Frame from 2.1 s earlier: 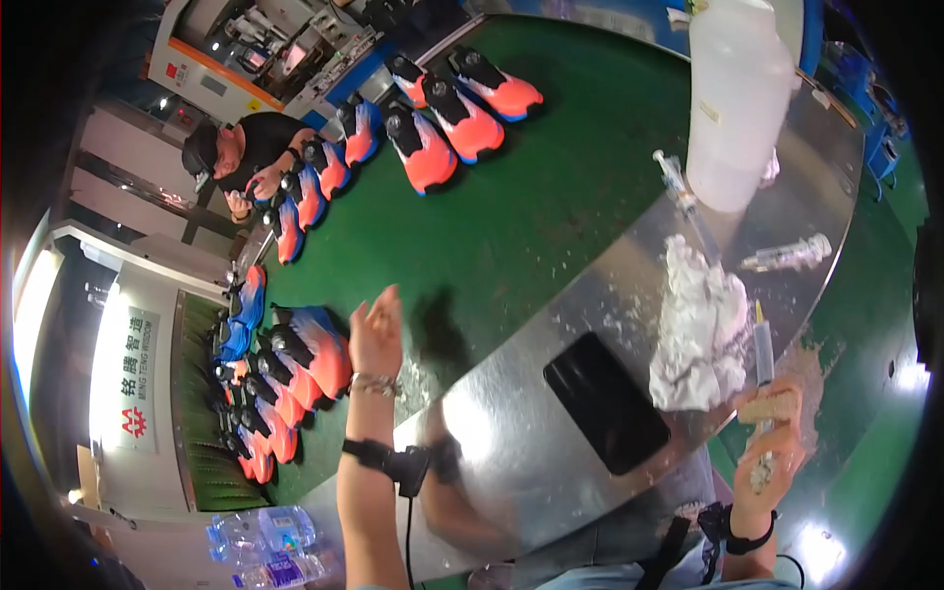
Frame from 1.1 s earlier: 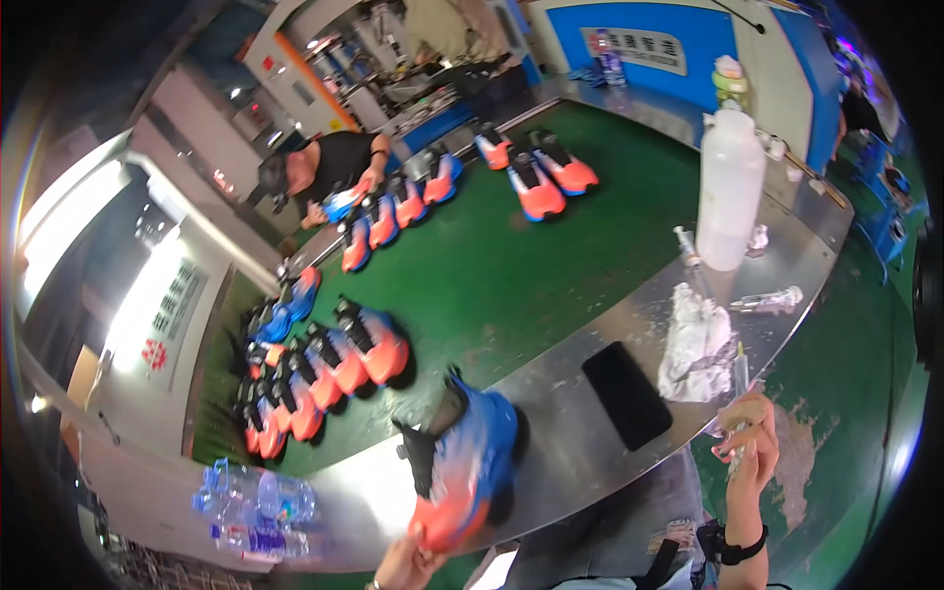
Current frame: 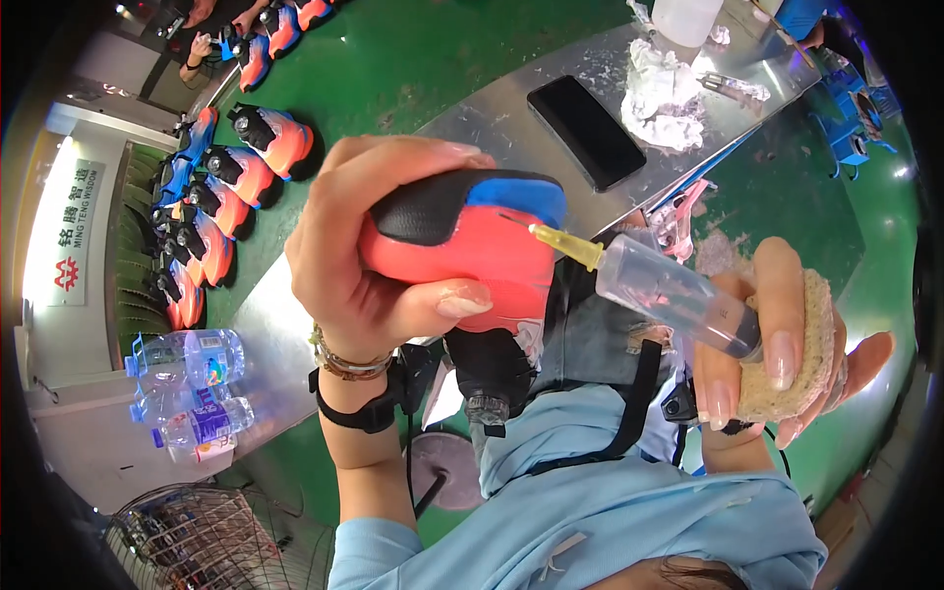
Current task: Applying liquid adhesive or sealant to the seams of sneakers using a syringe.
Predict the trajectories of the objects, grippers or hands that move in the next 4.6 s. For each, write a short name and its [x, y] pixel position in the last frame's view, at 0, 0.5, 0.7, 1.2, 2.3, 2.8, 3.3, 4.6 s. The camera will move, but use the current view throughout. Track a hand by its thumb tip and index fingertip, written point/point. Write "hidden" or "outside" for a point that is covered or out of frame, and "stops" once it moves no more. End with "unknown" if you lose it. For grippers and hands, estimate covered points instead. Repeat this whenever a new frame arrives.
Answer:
syringe with yellow needle and sponge pad: [671, 292] [626, 255] [578, 248] [534, 266] [527, 231] [523, 241] [544, 282] [646, 268]
coral and blue sneaker: [469, 258] [427, 143] [413, 174] [388, 233] [393, 252] [434, 280] [452, 280] [517, 178]
left hand: [515, 308]/[436, 150] [378, 227]/[342, 98] [289, 185]/[293, 109] [243, 166]/[222, 157] [287, 304]/[302, 301] [406, 393]/[413, 375] [459, 395]/[468, 345] [547, 174]/[562, 160]
right hand: [888, 339]/[789, 437] [879, 260]/[784, 350] [811, 234]/[717, 360] [725, 241]/[638, 346] [635, 255]/[601, 302] [610, 291]/[622, 218] [672, 289]/[645, 326] [770, 411]/[690, 421]

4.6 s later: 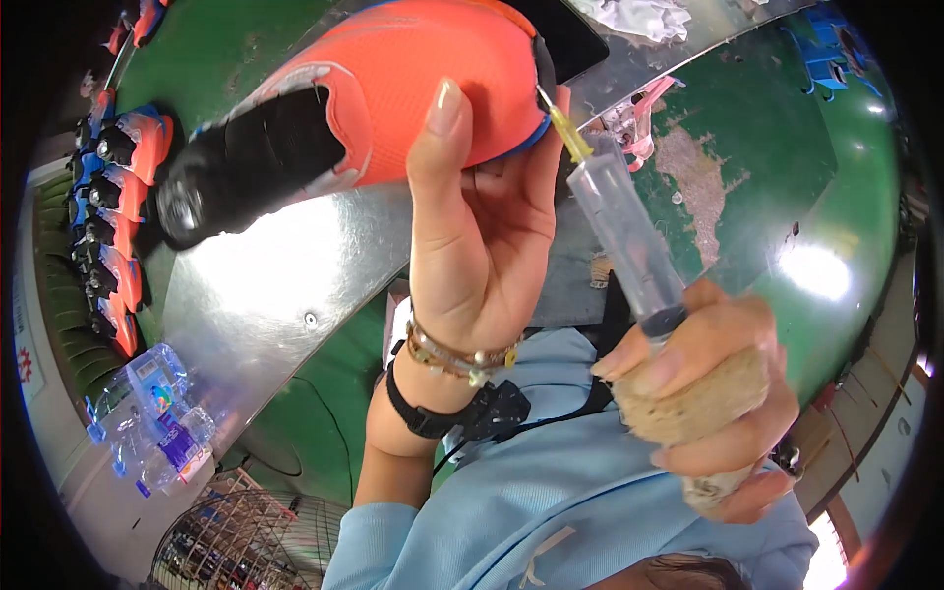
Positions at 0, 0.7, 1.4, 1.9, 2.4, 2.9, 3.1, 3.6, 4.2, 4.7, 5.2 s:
syringe with yellow needle and sponge pad: [625, 236] [585, 261] [757, 71] [694, 13] [718, 23] [690, 47] [702, 61] [692, 360] [591, 293] [453, 196] [436, 255]
coral and blue sneaker: [383, 111] [374, 94] [149, 126] stops
coral and blue sneaker: hidden hidden outside outside outside [311, 339] [288, 360] hidden hidden [169, 257] [241, 230]
left hand: [437, 92]/[471, 62] [395, 73]/[475, 56] [162, 156]/[172, 145] outside outside [309, 437]/[318, 410] [251, 427]/[243, 406] [253, 446]/[60, 248] [187, 437]/[85, 154] [37, 265]/[74, 126] [70, 226]/[101, 188]
right hand: [778, 510]/[677, 478] [672, 513]/[622, 441] [823, 222]/[752, 212] [776, 95]/[712, 105] [776, 130]/[732, 131] [716, 79]/[684, 91] [761, 101]/[705, 112] unknown

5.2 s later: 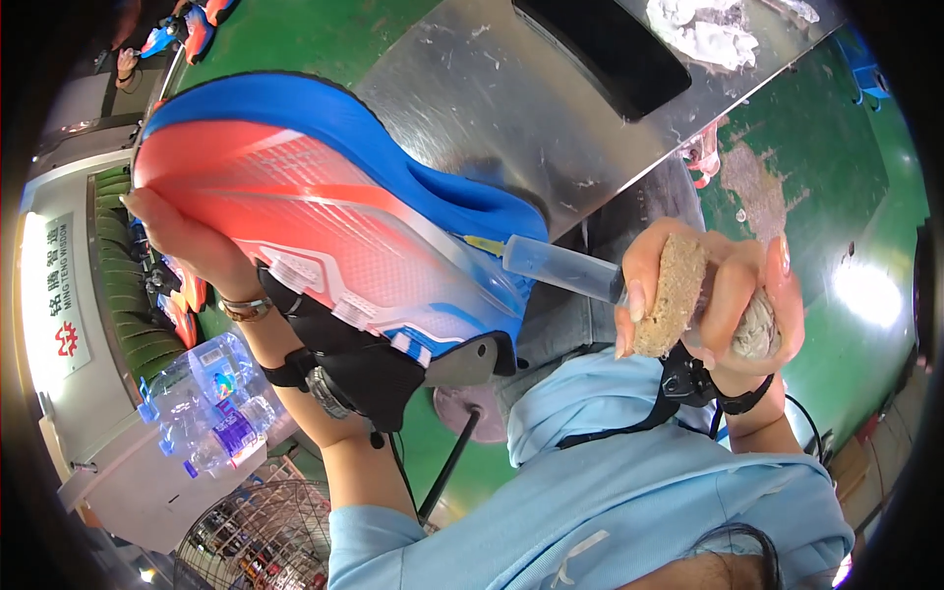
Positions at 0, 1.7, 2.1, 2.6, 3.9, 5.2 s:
syringe with yellow needle and sponge pad: [565, 268] [545, 253] [565, 296] [693, 299] [708, 264] [787, 130]
coral and blue sneaker: [347, 229] [432, 275] [443, 275] [497, 242] [507, 131] [468, 132]
left hand: [142, 209]/[179, 175] [430, 393]/[446, 351] [461, 385]/[480, 329] [564, 301]/[579, 197] [580, 118]/[608, 115] [514, 137]/[579, 119]
right hand: [796, 225]/[709, 369] [660, 322]/[727, 255] [721, 361]/[739, 307] [872, 360]/[794, 455] [803, 449]/[713, 438] [744, 374]/[740, 297]

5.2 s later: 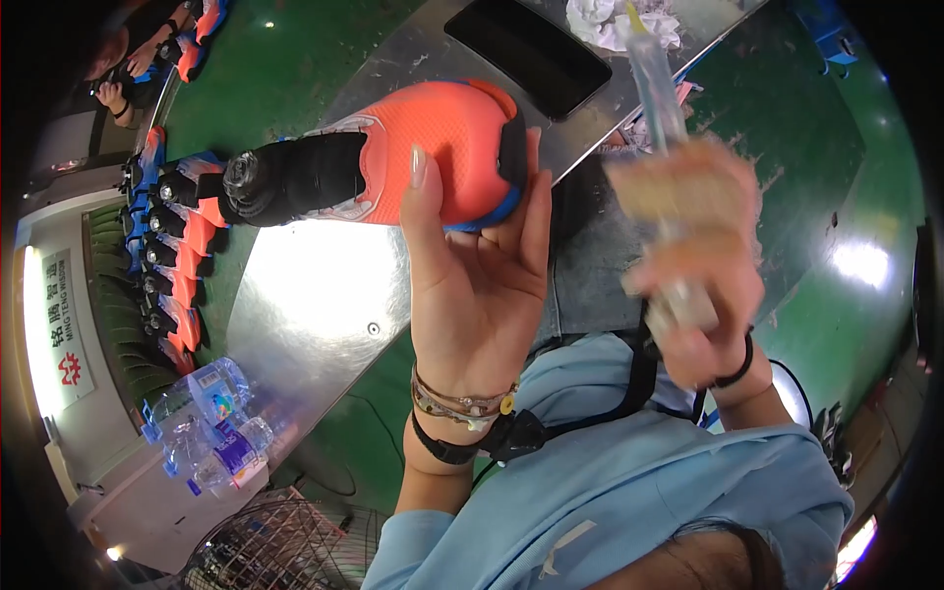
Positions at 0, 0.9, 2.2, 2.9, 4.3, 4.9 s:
syringe with yellow needle and sponge pad: [656, 96] [680, 69] [699, 24] [700, 60] [616, 253] [491, 203]
coral and blue sneaker: [386, 162] [388, 211] [205, 172] stops
coral and blue sneaker: hidden hidden outside [351, 263] [240, 301] [282, 223]
left hand: [409, 162]/[479, 135] [428, 256]/[501, 213] outside [334, 372]/[353, 343] [350, 438]/[188, 145] [169, 270]/[167, 150]
right hand: [649, 340]/[637, 267] [638, 127]/[660, 88] [788, 90]/[733, 72] [749, 101]/[695, 74] unknown

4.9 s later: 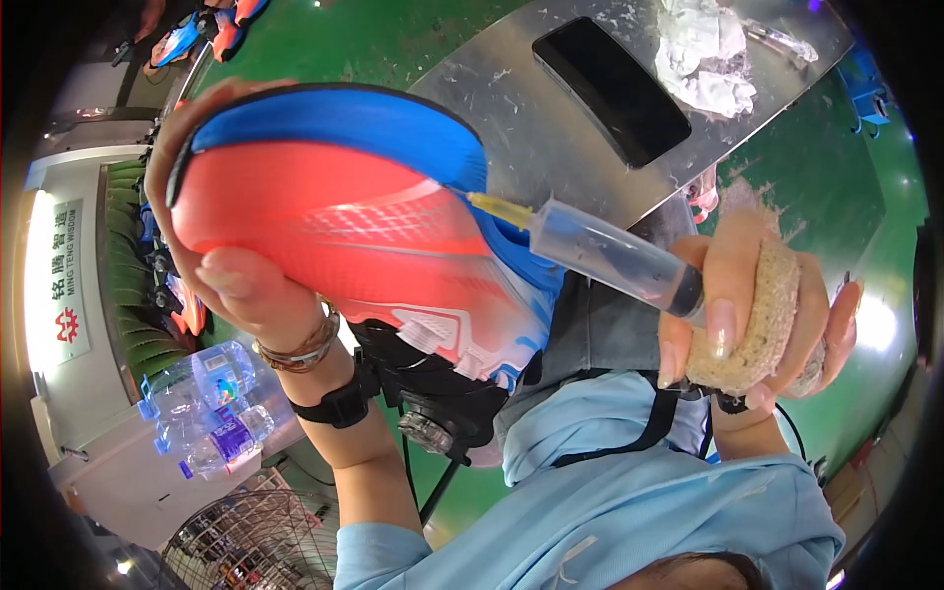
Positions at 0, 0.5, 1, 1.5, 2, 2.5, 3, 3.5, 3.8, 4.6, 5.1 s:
syringe with yellow needle and sponge pad: [612, 257] [577, 284] [596, 299] [569, 265] [538, 232] [546, 271] [586, 338] [707, 332] [723, 313] [700, 288] [807, 189]
coral and blue sneaker: [383, 236] [354, 245] [357, 246] [374, 236] [383, 251] [470, 283] [443, 268] [485, 231] [495, 203] [475, 144] [254, 118]
left hand: [242, 284]/[226, 113] [214, 218]/[237, 163] [222, 196]/[246, 174] [256, 199]/[278, 182] [299, 331]/[315, 321] [468, 398]/[474, 356] [480, 379]/[517, 323] [567, 299]/[588, 219] [590, 256]/[606, 169] [545, 140]/[591, 128] [264, 188]/[275, 171]
right hand: [838, 283]/[763, 399] [791, 250]/[715, 378] [780, 285]/[700, 390] [720, 309]/[655, 373] [675, 268]/[616, 344] [698, 294]/[635, 362] [774, 373]/[680, 443] [860, 420]/[754, 470] [853, 452]/[754, 484] [758, 472]/[703, 442] [833, 303]/[783, 297]

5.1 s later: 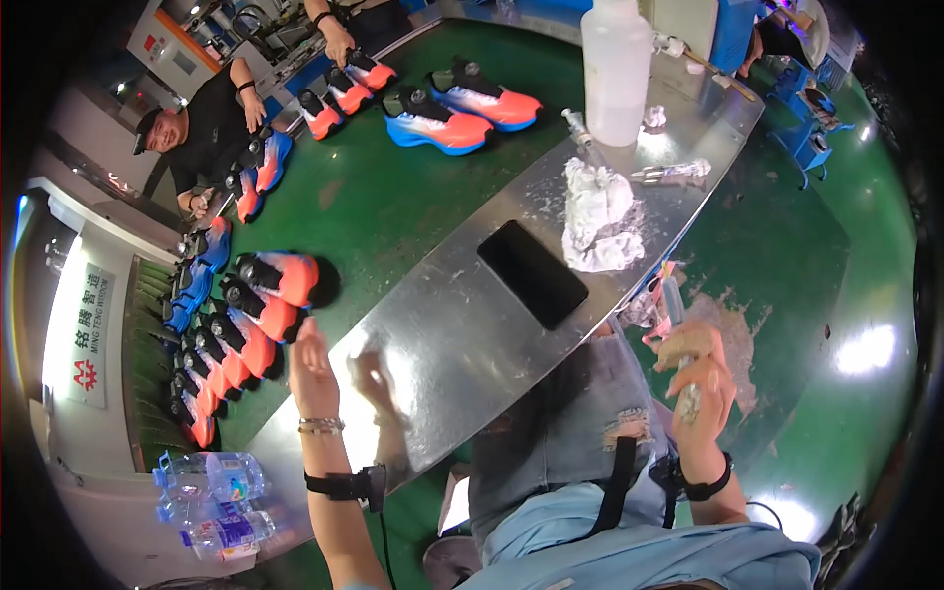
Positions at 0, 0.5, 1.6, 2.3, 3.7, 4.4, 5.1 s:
syringe with yellow needle and sponge pad: [673, 302] [646, 268] [646, 261] [566, 413] [479, 401] [490, 410] [480, 374]
coral and blue sneaker: [438, 127] [438, 127] [375, 432] [364, 435] [374, 375] [370, 389] [410, 405]
left hand: [291, 338]/[299, 326] [405, 188]/[427, 194] [338, 464]/[356, 444] [407, 420]/[352, 342] [279, 323]/[285, 278] [252, 338]/[262, 322] [351, 469]/[364, 462]
right hand: [710, 376]/[675, 388] [669, 287]/[641, 306] [669, 281]/[637, 303] [765, 465]/[680, 518] [604, 360]/[576, 449] [586, 405]/[570, 465] [568, 370]/[536, 424]

